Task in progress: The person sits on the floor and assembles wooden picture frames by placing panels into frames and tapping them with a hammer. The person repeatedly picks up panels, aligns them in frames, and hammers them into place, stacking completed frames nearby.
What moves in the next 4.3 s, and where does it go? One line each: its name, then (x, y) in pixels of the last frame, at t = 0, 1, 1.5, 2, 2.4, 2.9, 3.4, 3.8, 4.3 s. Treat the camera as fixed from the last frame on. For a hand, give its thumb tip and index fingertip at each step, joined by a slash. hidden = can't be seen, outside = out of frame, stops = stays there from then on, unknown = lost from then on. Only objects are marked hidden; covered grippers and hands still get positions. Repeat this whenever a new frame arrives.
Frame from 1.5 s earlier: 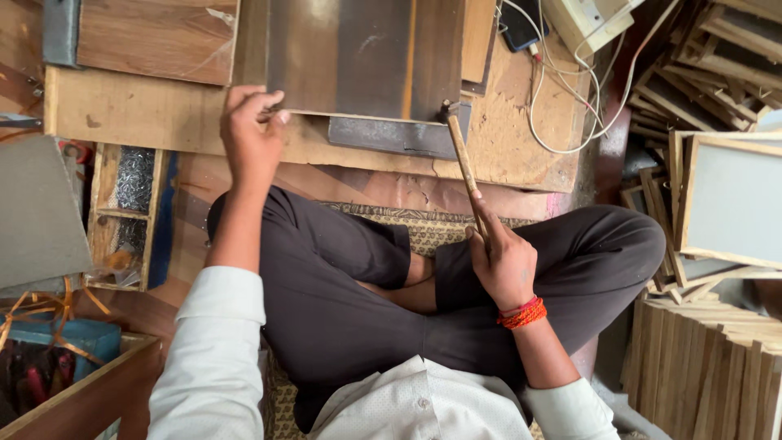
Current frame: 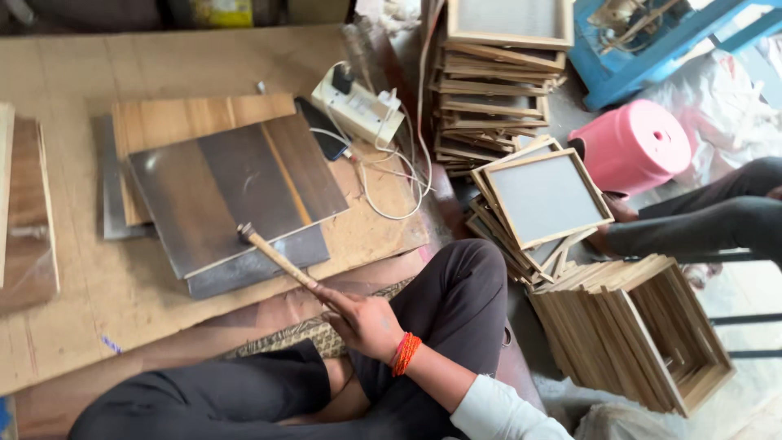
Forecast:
wooden-handled hammer: (297, 274) (271, 288) (273, 282) (271, 291) (316, 281) (325, 275) (368, 262) (360, 264) (349, 272)
left hand: (43, 333)/(14, 321) (205, 267)/(192, 263) (197, 266)/(191, 260) (185, 273)/(174, 247) (117, 323)/(108, 299) outside outside outside (270, 231)/(267, 228)
right hand: (326, 318)/(313, 282) (319, 327)/(299, 297) (321, 327)/(307, 303) (320, 327)/(299, 309) (353, 326)/(339, 293) (361, 323)/(353, 294) (392, 313)/(390, 280) (386, 314)/(382, 280) (379, 319)/(376, 288)

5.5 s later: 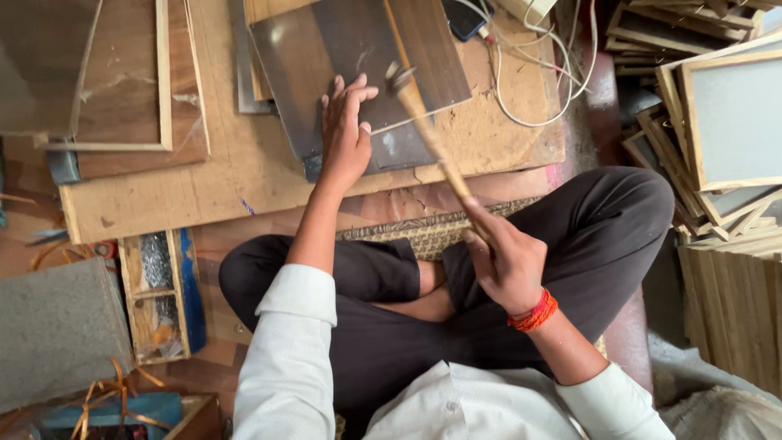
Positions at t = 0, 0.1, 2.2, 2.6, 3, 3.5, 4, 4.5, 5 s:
wooden-handled hammer: (445, 163) (470, 172) (459, 217) (459, 217) (447, 215) (372, 193) (343, 197) (500, 192) (438, 224)
dark striped wood panel with frame: (359, 70) (357, 72) hidden hidden (375, 70) (372, 74) (364, 74) (366, 68) (353, 88)
right hand: (473, 234)/(475, 206) (477, 234)/(480, 208) (392, 254)/(388, 226) (462, 144)/(478, 109) (431, 232)/(442, 227) (417, 227)/(413, 196) (395, 221)/(376, 191) (510, 199)/(505, 168) (467, 95)/(465, 73)

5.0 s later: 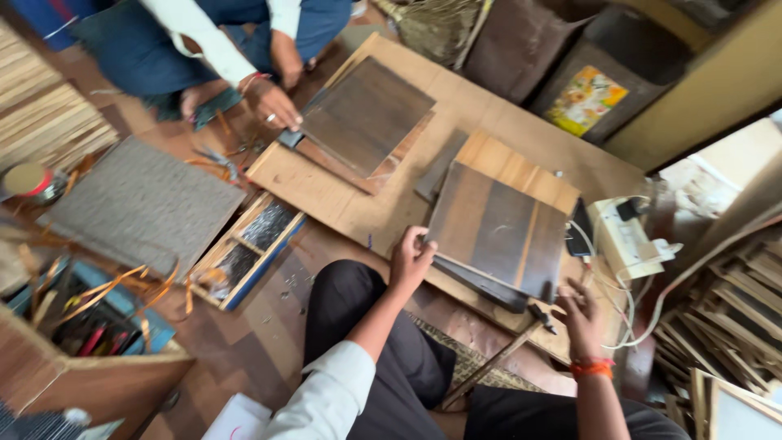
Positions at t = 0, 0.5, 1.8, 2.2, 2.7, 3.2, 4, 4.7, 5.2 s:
wooden-handled hammer: (495, 359) (495, 359) (495, 359) (512, 364) (560, 370) (556, 341) (556, 321) (590, 326) (542, 328)
dark striped wood panel with frame: (499, 232) (509, 233) (487, 216) (487, 216) (487, 216) (482, 220) (479, 220) (485, 216) (486, 212)
left hand: (435, 239)/(427, 229) (468, 219)/(463, 191) (271, 242)/(275, 236) (277, 238)/(278, 234) (403, 223)/(405, 217) (508, 266)/(509, 261) (505, 275)/(506, 271) (499, 263)/(514, 255) (498, 260)/(521, 245)
right hand: (564, 291)/(567, 278) (483, 328)/(493, 306) (511, 340)/(521, 317) (486, 376)/(495, 373) (538, 405)/(566, 383) (547, 392)/(565, 368) (552, 372)/(563, 348) (570, 377)/(584, 357) (547, 380)/(559, 349)

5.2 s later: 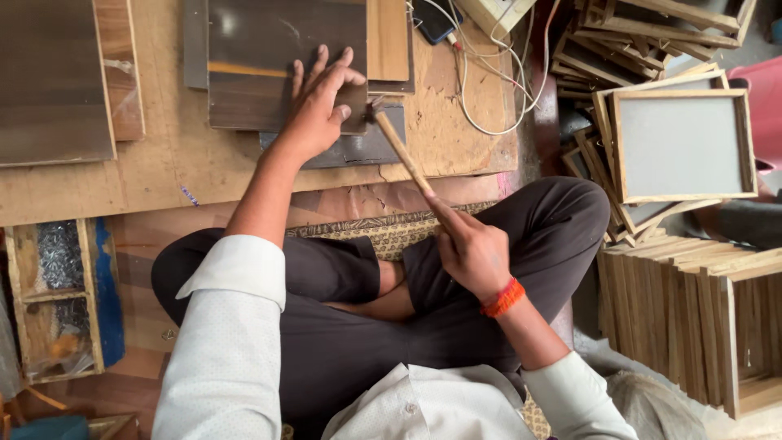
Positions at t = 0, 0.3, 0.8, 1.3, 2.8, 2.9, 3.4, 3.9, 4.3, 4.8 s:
wooden-handled hammer: (418, 177) (412, 178) (463, 182) (432, 184) (408, 169) (412, 157) (420, 161) (409, 178) (426, 166) (401, 204)
dark striped wood panel with frame: (287, 55) (287, 57) (298, 45) (301, 68) (307, 75) (306, 73) (301, 76) (302, 73) (268, 64) (257, 82)
left hand: (344, 109)/(357, 73) (344, 109)/(357, 84) (344, 138)/(349, 108) (71, 219)/(67, 218) (345, 117)/(340, 114) (343, 117)/(341, 112) (327, 120)/(330, 88) (328, 124)/(334, 97) (265, 152)/(277, 139) (74, 272)/(68, 258)
right hand: (445, 229)/(440, 198) (439, 236)/(436, 207) (458, 244)/(473, 204) (438, 245)/(448, 205) (433, 223)/(430, 188) (435, 221)/(435, 188) (440, 219)/(434, 187) (430, 233)/(426, 196) (438, 224)/(442, 185) (425, 264)/(424, 228)

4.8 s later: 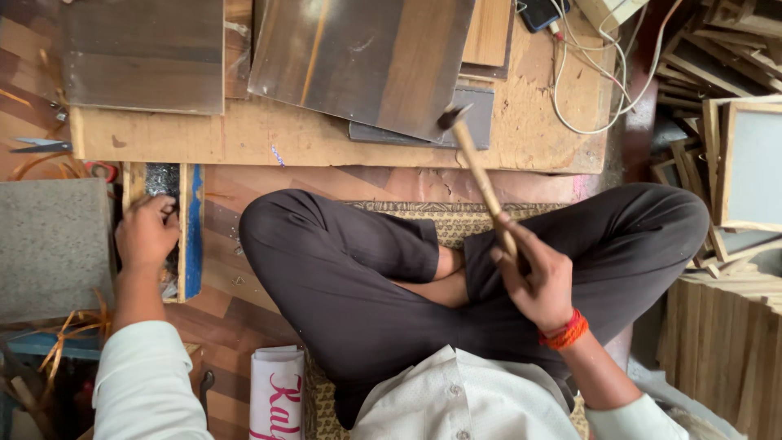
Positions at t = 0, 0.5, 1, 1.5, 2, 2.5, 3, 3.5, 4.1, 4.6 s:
wooden-handled hammer: (485, 187) (495, 187) (493, 177) (496, 168) (509, 162) (527, 185) (540, 174) (542, 176) (518, 176) (522, 183)
dark striped wood panel with frame: (363, 51) (363, 51) (363, 51) (366, 53) (365, 53) (364, 47) (365, 54) (387, 40) (393, 59) (393, 59)
left hand: (176, 209)/(173, 196) (166, 198)/(168, 192) (403, 107)/(404, 103) (434, 119)/(432, 112) (416, 109)/(433, 79) (421, 107)/(436, 72) (446, 113)/(440, 68) (407, 136)/(423, 91) (180, 211)/(178, 197) (170, 214)/(164, 208)
right hand: (498, 251)/(504, 214) (506, 249)/(515, 212) (503, 234)/(508, 197) (511, 231)/(517, 199) (526, 229)/(534, 199) (523, 231)/(530, 207) (538, 245)/(555, 213) (539, 242)/(556, 210) (521, 240)/(534, 206) (523, 242)/(537, 207)

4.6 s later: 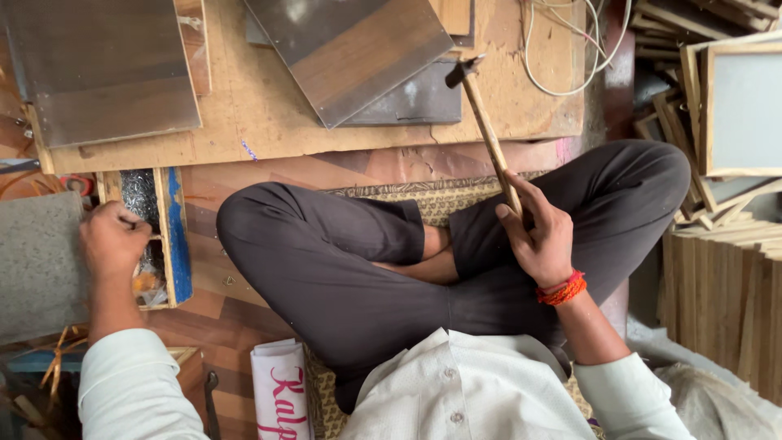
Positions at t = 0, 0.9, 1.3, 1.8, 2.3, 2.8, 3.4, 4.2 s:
wooden-handled hammer: (494, 147) (492, 141) (478, 135) (460, 117) (455, 121) (500, 140) (453, 286) (471, 267)
dark striped wood panel with frame: (346, 34) (338, 1) (346, 21) (342, 19) (337, 12) (341, 21) (335, 2) outside
left hand: (145, 217)/(138, 212) (378, 78)/(386, 65) (399, 77)/(395, 76) (398, 78)/(391, 75) (374, 87)/(377, 45) (381, 81)/(364, 23) (380, 97)/(393, 85) (334, 125)/(317, 111)
right hand: (501, 208)/(512, 170) (503, 209)/(513, 173) (494, 200)/(500, 166) (479, 183)/(480, 149) (483, 185)/(482, 153) (484, 189)/(488, 161) (494, 326)/(472, 289) (510, 247)/(502, 213)

